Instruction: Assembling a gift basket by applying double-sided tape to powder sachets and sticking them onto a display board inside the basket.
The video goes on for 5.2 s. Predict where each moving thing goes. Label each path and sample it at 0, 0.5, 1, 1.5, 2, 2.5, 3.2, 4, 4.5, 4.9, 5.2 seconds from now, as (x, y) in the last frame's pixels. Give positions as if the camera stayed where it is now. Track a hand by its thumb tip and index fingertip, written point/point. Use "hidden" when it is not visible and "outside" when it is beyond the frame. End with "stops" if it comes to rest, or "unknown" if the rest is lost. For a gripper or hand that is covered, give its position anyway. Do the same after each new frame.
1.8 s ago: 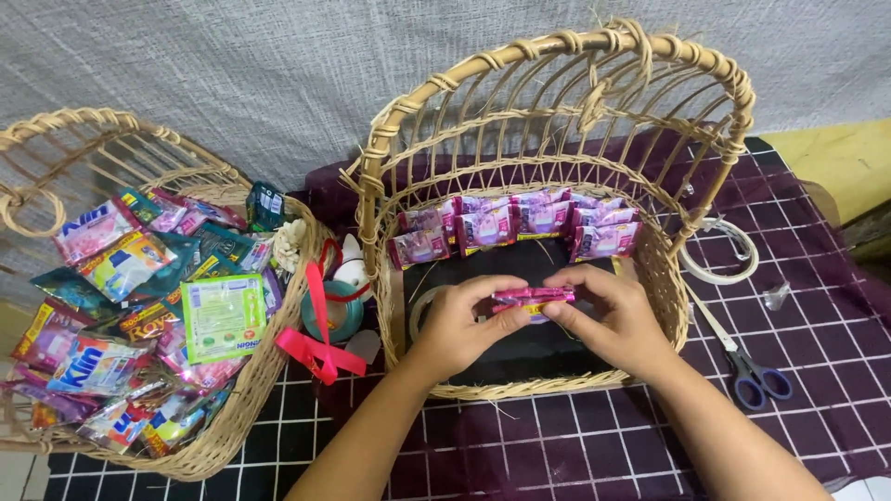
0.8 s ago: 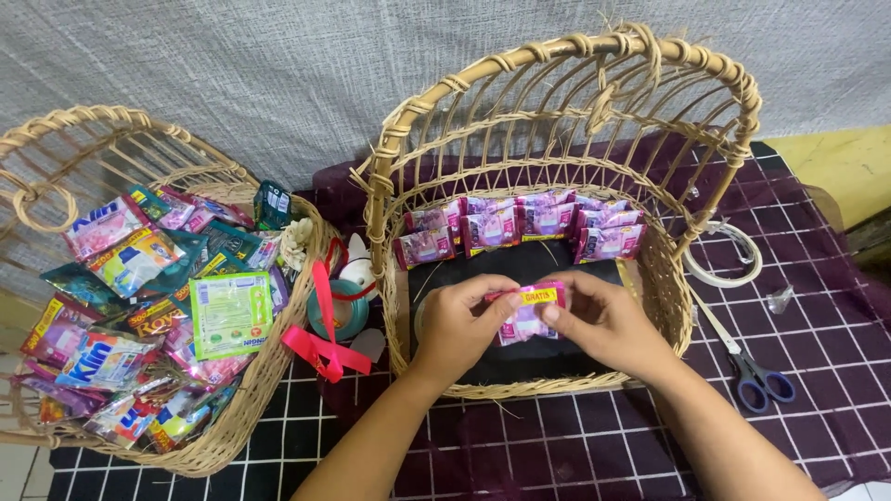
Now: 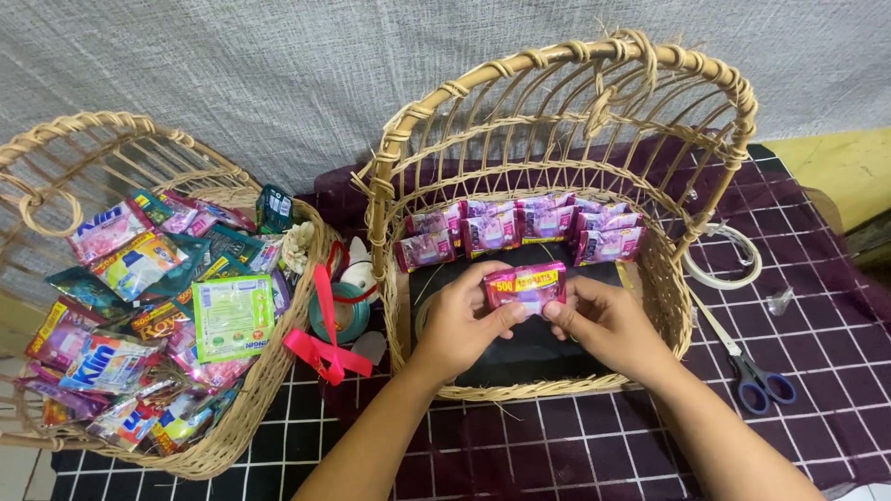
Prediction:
clear tape roll: (433, 315) (433, 315) (460, 322) (506, 301) (509, 300) stops
left hand: (527, 312)/(513, 272) (524, 310)/(508, 260) (499, 364)/(472, 281) (523, 351)/(509, 254) (533, 351)/(515, 257) (538, 346)/(511, 254) (539, 343)/(509, 253) (538, 332)/(504, 251) stops
right hand: (546, 308)/(552, 320) (548, 307)/(560, 321) (558, 311)/(565, 290) (558, 300)/(563, 266) (539, 321)/(536, 303) (539, 318)/(540, 313) (539, 313)/(541, 304) stops

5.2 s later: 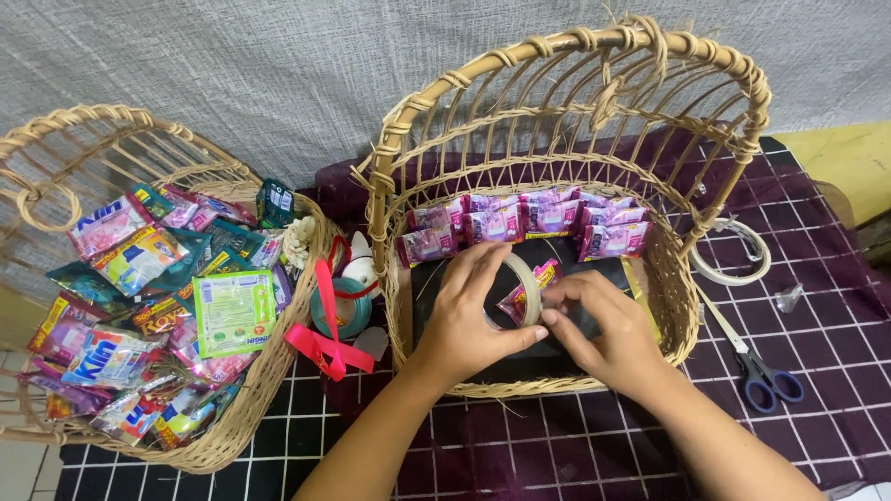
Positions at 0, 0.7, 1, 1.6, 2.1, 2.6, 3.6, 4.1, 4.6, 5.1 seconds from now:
left hand: (541, 331)/(508, 248) (541, 331)/(514, 250) (540, 332)/(515, 251) (540, 333)/(525, 258) (543, 325)/(516, 248) (547, 327)/(538, 265) (555, 331)/(550, 272) (556, 333)/(549, 271) (549, 327)/(530, 259) (548, 327)/(532, 258)
right hand: (544, 311)/(546, 300) (543, 309)/(547, 311) (546, 306)/(554, 308) (547, 313)/(555, 313) (558, 305)/(538, 293) (548, 315)/(531, 310) (556, 323)/(545, 318) (554, 325)/(543, 319) (557, 315)/(545, 287) (546, 311)/(549, 308)

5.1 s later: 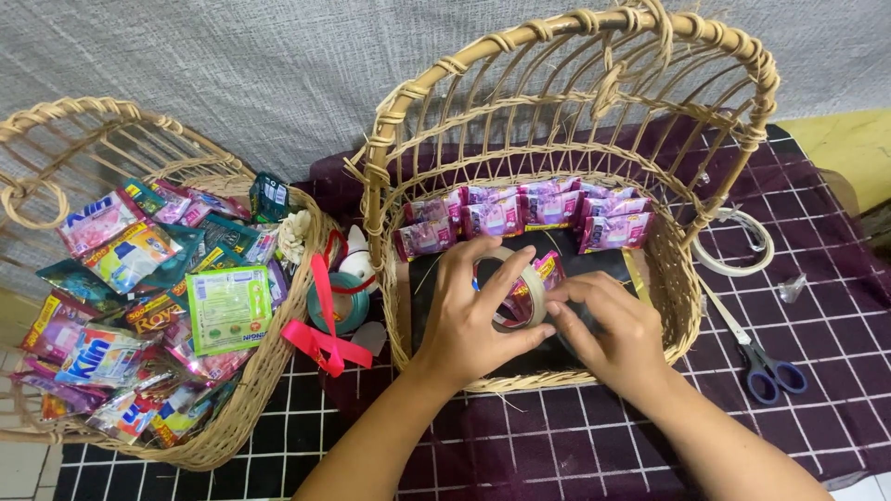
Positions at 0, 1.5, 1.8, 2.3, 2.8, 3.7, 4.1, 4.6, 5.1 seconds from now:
clear tape roll: (512, 289) (513, 289) (517, 292) (523, 300) (518, 300) (518, 316) (518, 311) (504, 324) (504, 315)
left hand: (548, 321)/(532, 252) (546, 323)/(527, 248) (552, 338)/(546, 256) (553, 339)/(552, 266) (549, 341)/(532, 261) (548, 348)/(535, 262) (545, 340)/(536, 313) (539, 337)/(529, 295) (526, 326)/(522, 293)
right hand: (546, 305)/(549, 302) (549, 302)/(552, 295) (555, 304)/(556, 305) (567, 306)/(566, 312) (566, 305)/(567, 320) (563, 308)/(564, 316) (558, 303)/(556, 303) (741, 333)/(738, 318) (764, 391)/(749, 336)

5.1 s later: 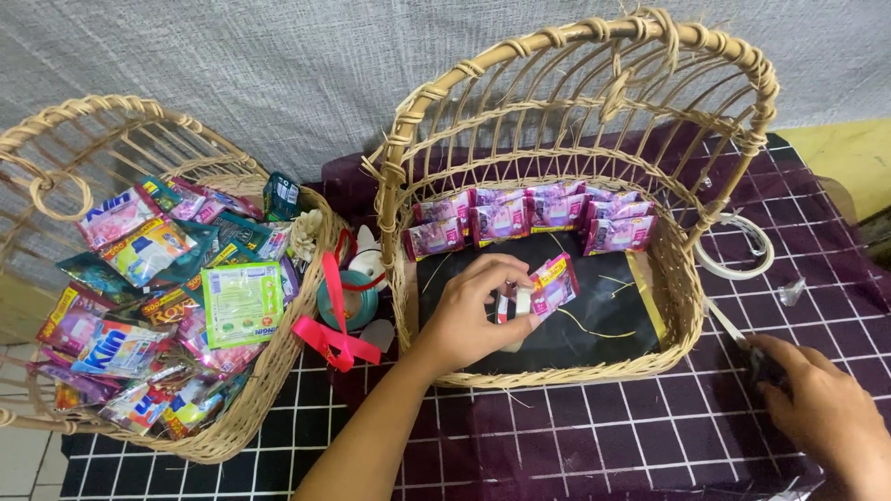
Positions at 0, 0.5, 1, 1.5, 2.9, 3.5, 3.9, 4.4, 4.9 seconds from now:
pink powder sachet with yellow label: (550, 287) (550, 287) (550, 287) (550, 287) (550, 287) (538, 294) (541, 288) (536, 269) (537, 280)
clear tape roll: (512, 309) (509, 300) (512, 290) (514, 275) (475, 310) stops
blue-handled scissors: (753, 354) (747, 379) (604, 339) (602, 324) (751, 352) stops
left hand: (532, 323)/(528, 291) (532, 320)/(533, 291) (535, 322)/(536, 295) (538, 317)/(538, 302) (524, 326)/(520, 286) (527, 325)/(531, 259) (528, 325)/(507, 247) (529, 305)/(498, 232) (526, 291)/(528, 273)
right hand: (764, 392)/(749, 338) (760, 423)/(754, 364) (634, 381)/(610, 326) (632, 356)/(608, 313) (703, 338)/(701, 315) (549, 273)/(544, 267) (562, 294)/(557, 245) (557, 294)/(572, 269) (559, 283)/(583, 259)

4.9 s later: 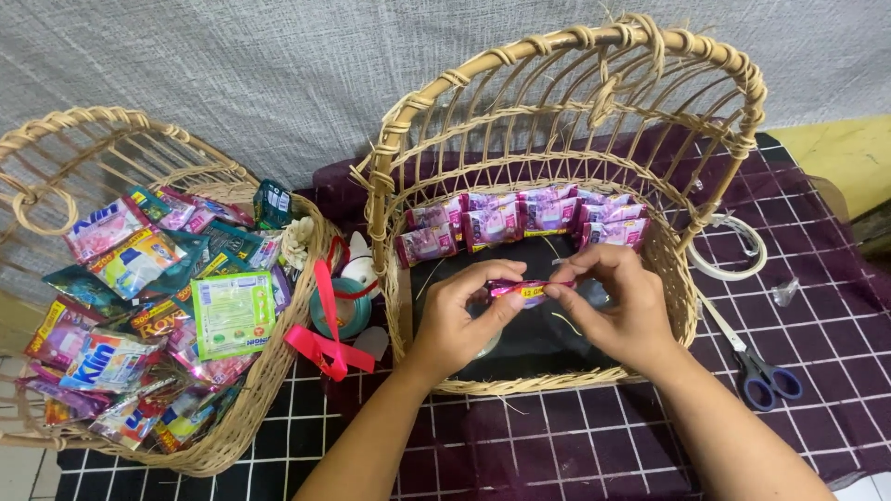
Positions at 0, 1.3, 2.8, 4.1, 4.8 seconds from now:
pink powder sachet with yellow label: (528, 291) (514, 299) (539, 311) (505, 286) (524, 292)
left hand: (520, 297)/(522, 279) (523, 302)/(528, 290) (536, 320)/(541, 327) (487, 272)/(490, 268) (513, 295)/(514, 271)
right hand: (553, 288)/(577, 264) (541, 294)/(540, 295) (535, 321)/(538, 307) (534, 300)/(521, 278) (541, 295)/(536, 269)

